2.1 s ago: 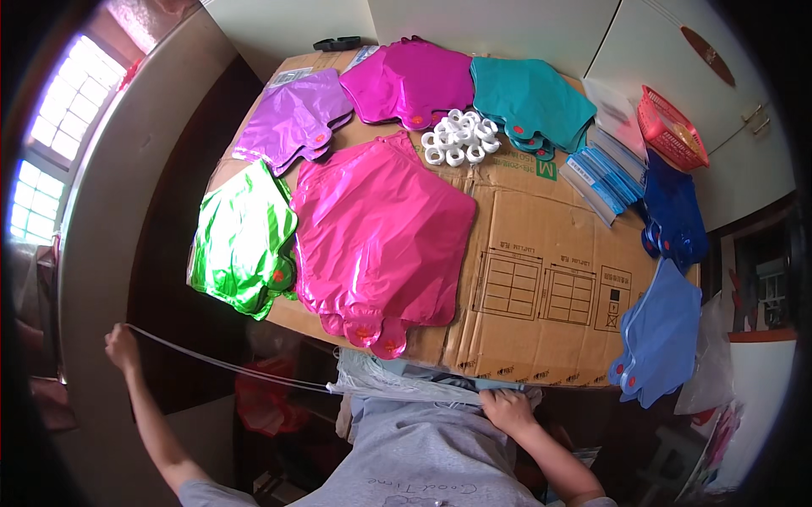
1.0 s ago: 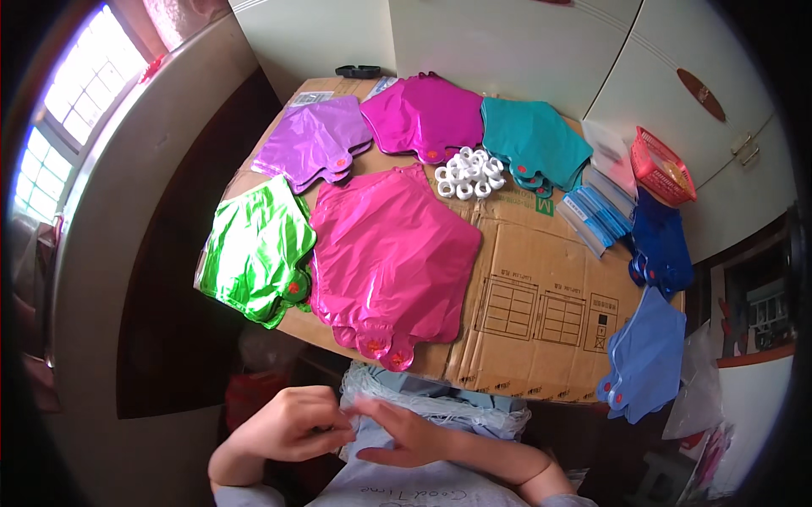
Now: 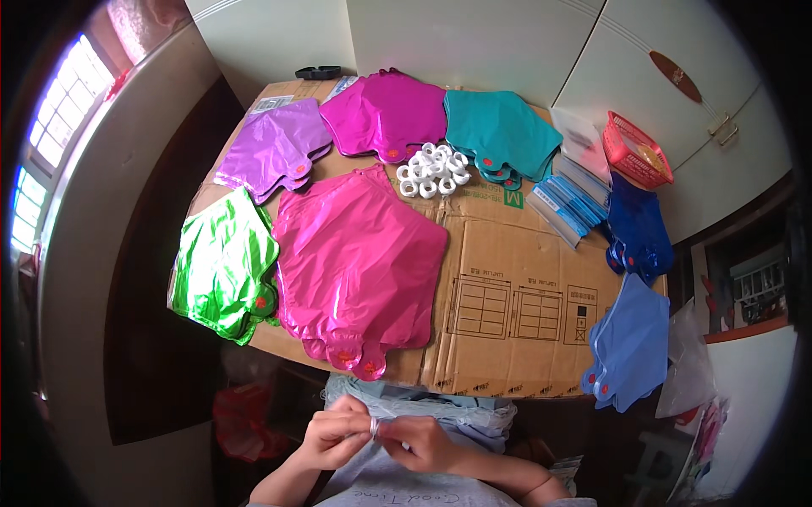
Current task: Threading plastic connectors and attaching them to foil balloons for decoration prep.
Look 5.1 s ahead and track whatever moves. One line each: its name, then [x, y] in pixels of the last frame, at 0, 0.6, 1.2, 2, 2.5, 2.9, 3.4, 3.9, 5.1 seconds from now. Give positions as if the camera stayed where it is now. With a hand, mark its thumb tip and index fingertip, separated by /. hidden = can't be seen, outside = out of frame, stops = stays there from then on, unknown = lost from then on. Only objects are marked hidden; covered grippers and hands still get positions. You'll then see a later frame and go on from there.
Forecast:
bundle of white ribbon strands: [431, 406] [431, 406] [431, 406] [383, 398] [378, 395] [421, 403] stops
white ribbon length: [374, 427] [349, 414] [331, 401] [226, 357] [120, 371] [273, 403] [379, 443] [381, 428] [378, 414]
left hand: [373, 442]/[381, 433] [343, 425]/[350, 423] [328, 417]/[333, 411] [204, 351]/[209, 352] [50, 345]/[52, 335] [261, 418]/[265, 420] [358, 439]/[368, 437] [371, 444]/[380, 434] [368, 426]/[382, 416]
right hand: [388, 436]/[387, 431] [359, 434]/[359, 430] [351, 419]/[351, 415] [402, 404]/[409, 400] [405, 403]/[412, 398] [360, 441]/[353, 410] [387, 433]/[386, 429] [386, 451]/[385, 444] [391, 434]/[393, 428]

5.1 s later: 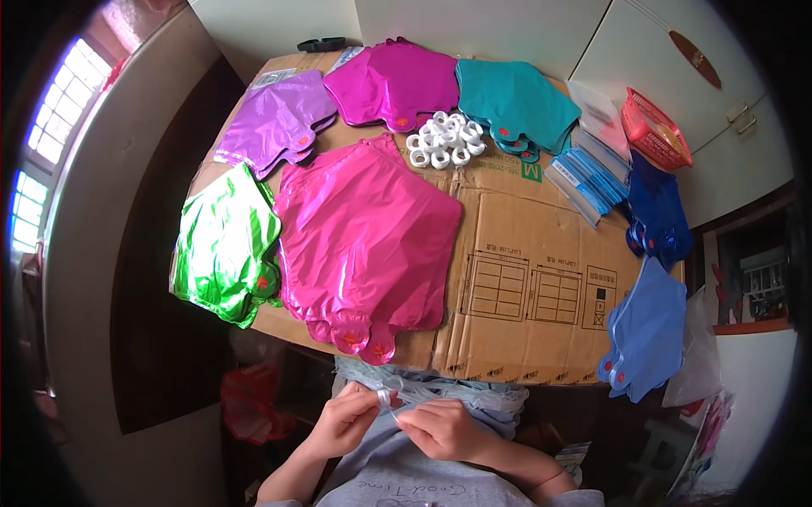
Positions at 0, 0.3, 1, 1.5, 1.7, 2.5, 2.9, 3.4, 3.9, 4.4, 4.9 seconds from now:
white ribbon length: [386, 399] [384, 399] [383, 394] [390, 408] [381, 407] [401, 429] [400, 425] [417, 361] [466, 147] [472, 135] hidden
left hand: [375, 412]/[390, 402] [380, 420]/[391, 413] [379, 413]/[392, 390] [390, 420]/[397, 412] [396, 419]/[401, 415] [398, 435]/[405, 434] [397, 430]/[389, 419] [394, 382]/[369, 363] [350, 376]/[337, 369] [350, 379]/[343, 376] [347, 395]/[344, 390]
right hand: [400, 421]/[401, 415] [395, 429]/[397, 422] [397, 407]/[399, 402] [400, 415]/[395, 408] [403, 415]/[393, 408] [412, 433]/[415, 427] [410, 425]/[410, 419] [436, 351]/[432, 345] [469, 147]/[471, 149] [470, 143]/[471, 136] [463, 208]/[456, 168]

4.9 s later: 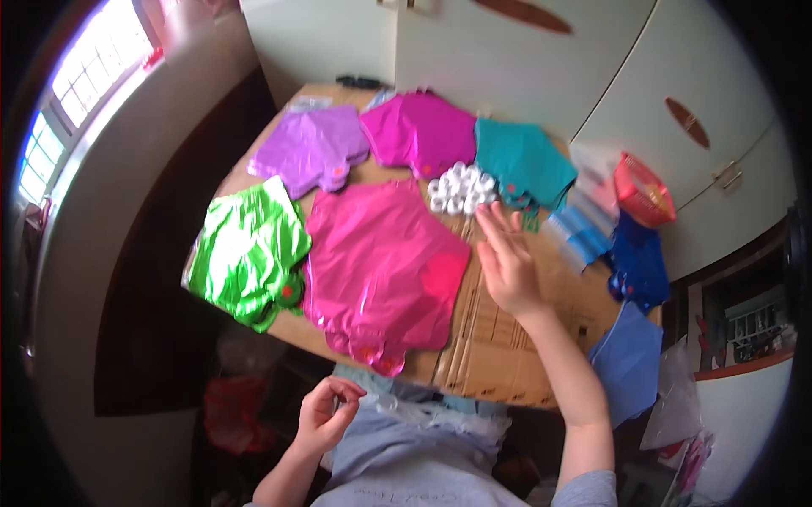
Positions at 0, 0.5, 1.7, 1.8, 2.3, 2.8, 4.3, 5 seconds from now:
bundle of white ribbon strands: [431, 416] [413, 411] [417, 408] [418, 408] [413, 404] [382, 400] [439, 411] [433, 414]
white ribbon length: hidden hidden hidden hidden [324, 387] [256, 367] [337, 416] [350, 407]
left hand: [355, 404]/[354, 399] [373, 399]/[371, 384] [381, 396]/[379, 383] [396, 408]/[394, 389] [307, 392]/[299, 390] [219, 358]/[214, 358] [326, 420]/[335, 420] [342, 408]/[341, 402]
right hand: [481, 250]/[479, 216] [440, 425]/[438, 412] [451, 409]/[452, 403] [444, 414]/[444, 409] [429, 422]/[429, 418] [434, 427]/[433, 421] [352, 417]/[354, 416] [365, 413]/[365, 411]

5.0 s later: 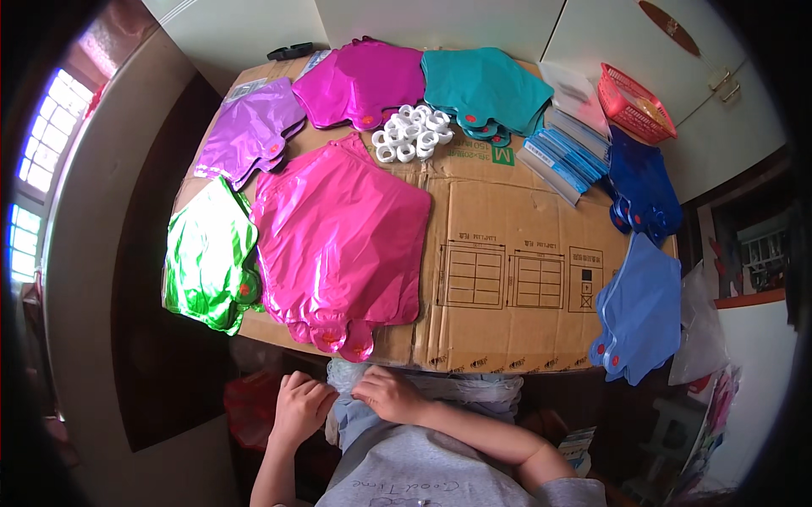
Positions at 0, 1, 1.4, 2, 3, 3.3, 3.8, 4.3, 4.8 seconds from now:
bundle of white ribbon strands: [429, 387] [428, 383] [429, 384] [424, 383] [424, 383] [424, 383] [424, 383] [424, 383] [390, 379]
white ribbon length: [340, 394] [185, 388] [177, 384] [326, 428] [358, 425] [355, 441] [353, 438] [337, 376] [289, 358]
left hand: [332, 396]/[329, 391] [43, 368]/[42, 358] unknown
right hand: [358, 397]/[358, 395] [366, 388]/[361, 381] [369, 395]/[366, 384] [364, 430]/[355, 423] [367, 425]/[368, 423] [367, 424]/[368, 421] [368, 428]/[368, 424] [411, 401]/[411, 373] [475, 396]/[476, 394]

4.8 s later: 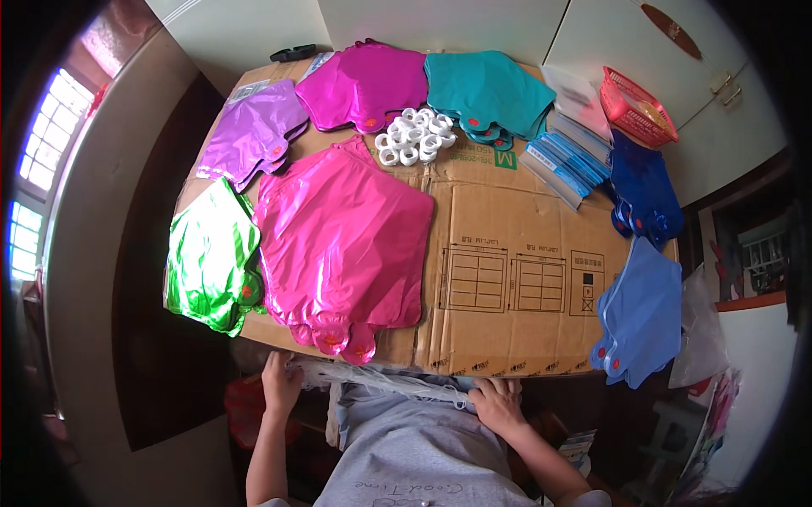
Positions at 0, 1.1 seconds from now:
white ribbon length: [289, 360] [103, 335]
left hand: [297, 370]/[293, 354] [94, 338]/[94, 339]

